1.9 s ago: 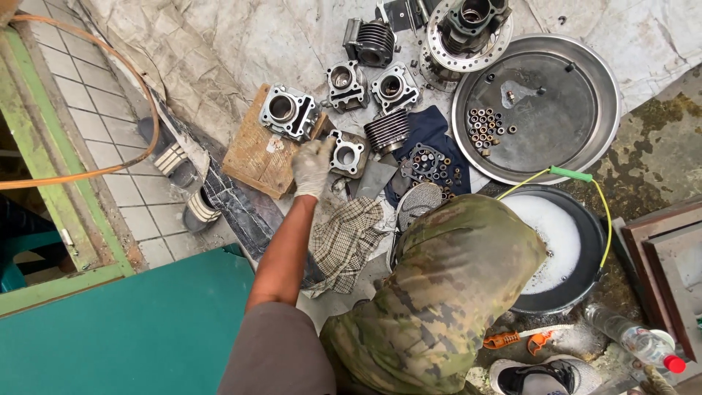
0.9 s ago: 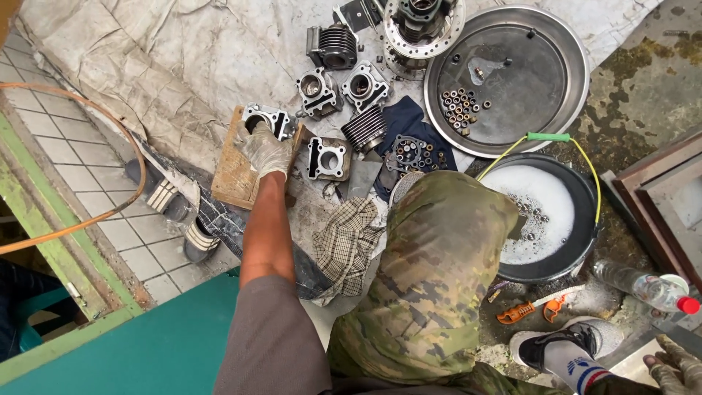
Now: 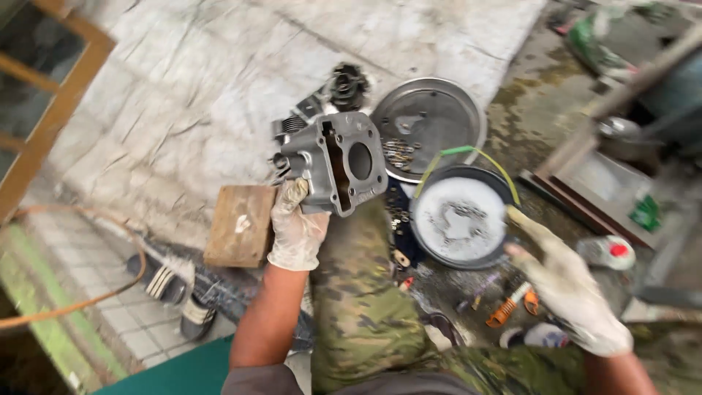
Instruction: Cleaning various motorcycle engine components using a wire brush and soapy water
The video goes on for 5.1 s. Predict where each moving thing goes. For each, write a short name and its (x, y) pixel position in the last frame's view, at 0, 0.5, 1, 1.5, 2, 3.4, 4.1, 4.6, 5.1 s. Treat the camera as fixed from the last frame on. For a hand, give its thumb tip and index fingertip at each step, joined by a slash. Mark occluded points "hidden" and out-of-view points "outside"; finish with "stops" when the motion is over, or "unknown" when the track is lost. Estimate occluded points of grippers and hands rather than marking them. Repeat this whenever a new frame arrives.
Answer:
silver finned engine cylinder block: (332, 162) (567, 250) (537, 256) (493, 243) (447, 229) (448, 233) (453, 234) (455, 231) (460, 231)
wire brush with orange handle: (511, 302) (511, 302) (511, 302) (511, 302) (520, 297) (558, 296) (561, 297) (563, 287) (595, 251)
left hand: (304, 188)/(299, 183) (542, 259)/(521, 227) (515, 257)/(504, 225) (476, 233)/(483, 213) (407, 204)/(431, 208) (419, 204)/(426, 209) (427, 205)/(440, 210) (428, 202)/(439, 208) (436, 197)/(452, 203)
right hand: (509, 251)/(513, 214) (603, 271)/(566, 244) (565, 268)/(540, 254) (536, 234)/(496, 239) (508, 302)/(513, 309) (562, 305)/(564, 311) (562, 300)/(563, 305) (566, 290)/(569, 298) (583, 245)/(587, 242)

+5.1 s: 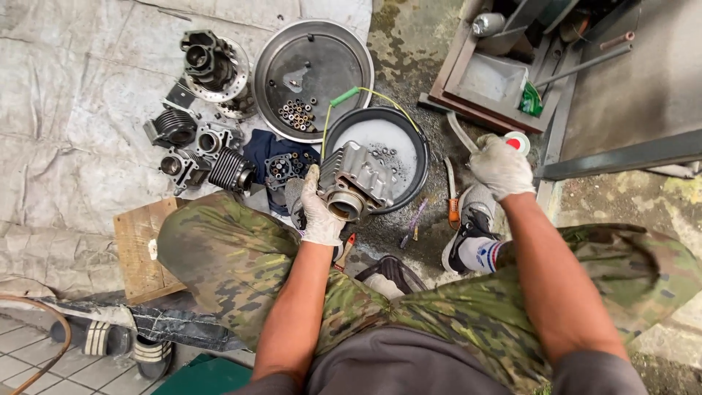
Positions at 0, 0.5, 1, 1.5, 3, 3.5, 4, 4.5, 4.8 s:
silver finned engine cylinder block: (355, 182) (359, 182) (359, 183) (359, 183) (381, 155) (384, 164) (385, 162) (381, 170) (387, 171)
wire brush with orange handle: (480, 157) (421, 178) (423, 201) (425, 182) (460, 133) (488, 151) (478, 162) (433, 184) (432, 191)
left hand: (320, 157)/(339, 157) (319, 159)/(331, 173) (319, 171)/(330, 172) (321, 173)/(334, 170) (392, 163)/(365, 150) (389, 175)/(375, 159) (398, 183)/(375, 165) (391, 196)/(374, 186) (398, 192)/(363, 168)
right hand: (471, 154)/(476, 149) (441, 193)/(422, 166) (458, 198)/(436, 169) (437, 194)/(420, 169) (461, 136)/(460, 129) (497, 148)/(499, 137) (472, 163)/(469, 162) (433, 186)/(430, 180) (431, 194)/(429, 190)

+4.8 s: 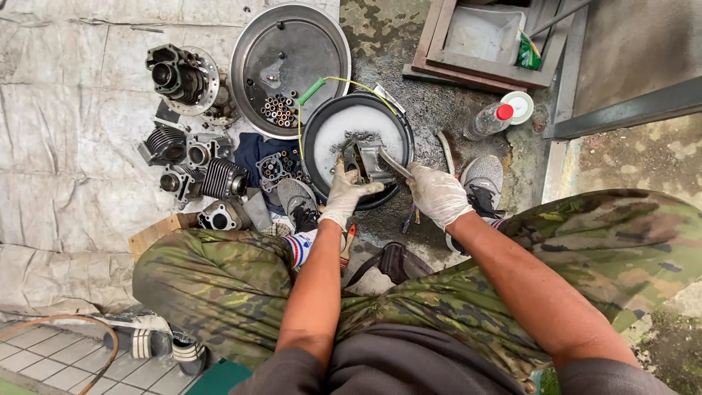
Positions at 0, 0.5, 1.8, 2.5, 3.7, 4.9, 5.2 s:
silver finned engine cylinder block: (367, 163) (375, 167) (354, 177) (355, 180) stops
wire brush with orange handle: (415, 179) (423, 184) (408, 198) (394, 209) (404, 195) (403, 208) (397, 201)
left hand: (379, 185)/(344, 163) (375, 159)/(357, 149) (358, 173)/(323, 180) (360, 176)/(325, 182) (352, 176)/(323, 183) (345, 175)/(324, 177) (340, 171)/(323, 177)
right hand: (413, 183)/(412, 178) (417, 185)/(417, 183) (404, 205)/(402, 192) (390, 211)/(388, 203) (399, 202)/(392, 189) (399, 210)/(398, 203) (389, 204)/(388, 199)

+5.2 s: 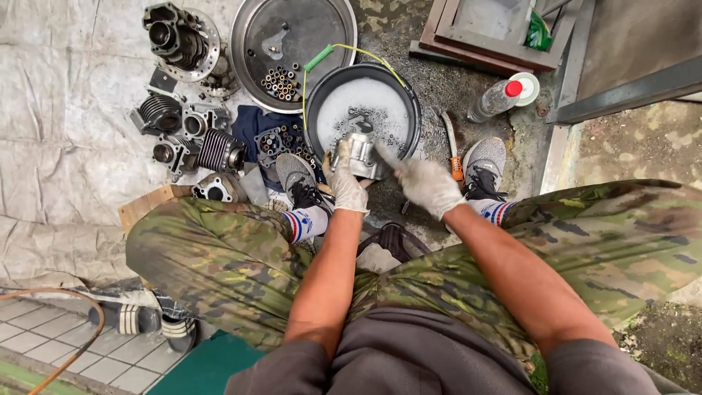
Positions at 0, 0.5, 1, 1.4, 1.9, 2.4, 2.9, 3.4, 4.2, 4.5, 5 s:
silver finned engine cylinder block: (361, 157) (359, 152) (364, 155) (366, 152) (365, 153) (368, 153) (362, 154) (367, 151) (370, 143) stops
wire brush with orange handle: (406, 172) (404, 175) (402, 182) (407, 175) (405, 177) (414, 161) (402, 175) (406, 175) (440, 131) (451, 132) (462, 115)
left hand: (347, 140)/(328, 148) (342, 142)/(329, 149) (340, 146)/(331, 150) (344, 144)/(335, 148) (341, 145)/(333, 151) (343, 145)/(334, 148) (342, 145)/(336, 147) (344, 144)/(335, 147) (345, 134)/(338, 136) (367, 123)/(351, 126) (364, 122)/(350, 129)
right hand: (397, 174)/(396, 170) (400, 180)/(400, 179) (395, 182)/(395, 179) (402, 177)/(400, 170) (402, 178)/(395, 169) (409, 166)/(410, 159) (398, 175)/(407, 170) (411, 176)/(408, 174) (432, 139)/(434, 132) (449, 140)/(450, 133) (455, 120)/(460, 105)

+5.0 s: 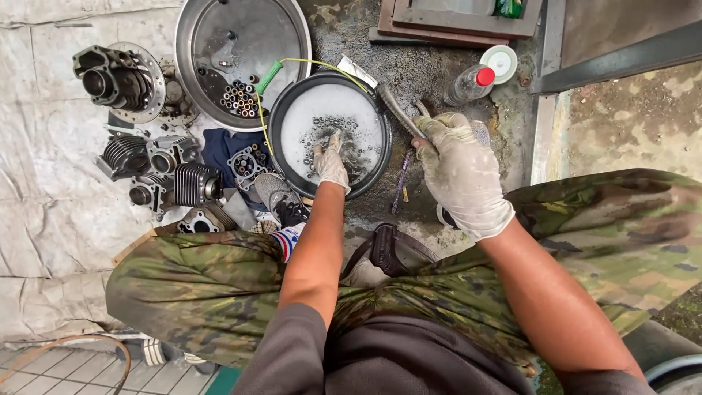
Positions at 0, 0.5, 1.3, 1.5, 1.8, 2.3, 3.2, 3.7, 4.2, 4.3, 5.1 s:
silver finned engine cylinder block: (348, 158) (343, 165) (338, 170) (339, 168) (339, 167) (338, 168) (338, 170) (335, 169) (338, 170) (337, 169) (336, 164)
wire brush with orange handle: (423, 138) (396, 161) (385, 172) (382, 175) (382, 183) (397, 194) (379, 200) (383, 191) (388, 165) (388, 157) (364, 173)
left hand: (335, 130)/(323, 138) (312, 160)/(310, 162) (314, 174)/(308, 171) (315, 173)/(310, 171) (314, 171)/(309, 170) (314, 171)/(309, 171) (310, 172)/(308, 171) (310, 171)/(306, 170) (309, 171)/(306, 168) (309, 170)/(306, 168) (308, 162)/(304, 161)
right hand: (417, 145)/(420, 126) (393, 160)/(393, 153) (380, 173)/(380, 166) (377, 180)/(373, 170) (365, 182)/(376, 185) (388, 196)/(384, 183) (390, 216)/(383, 198) (391, 203)/(381, 187) (380, 162)/(378, 151) (380, 159)/(378, 147) (366, 163)/(369, 159)

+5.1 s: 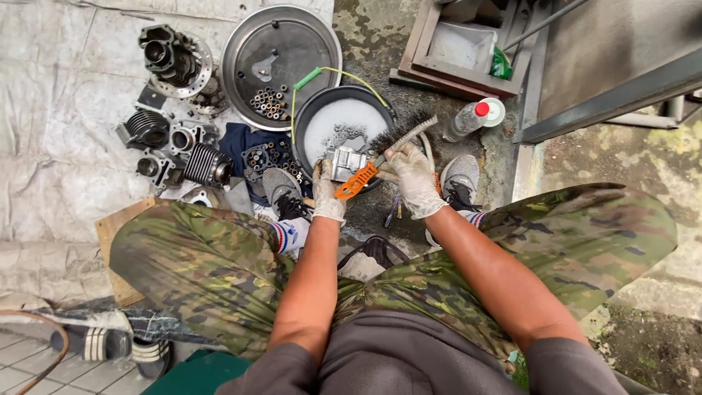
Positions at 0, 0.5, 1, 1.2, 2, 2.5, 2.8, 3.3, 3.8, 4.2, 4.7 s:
wire brush with orange handle: (383, 158) (378, 165) (377, 162) (378, 161) (392, 170) (397, 176) (391, 185) (391, 187) (393, 186) (393, 170) (391, 173)
right hand: (387, 148)/(390, 147) (377, 159)/(380, 157) (372, 155)/(377, 150) (379, 151)/(378, 153) (392, 170)/(391, 165) (399, 183)/(396, 181) (406, 190)/(391, 180) (396, 183)/(401, 192) (397, 191)/(396, 188) (397, 184)/(391, 177) (399, 176)/(391, 173)

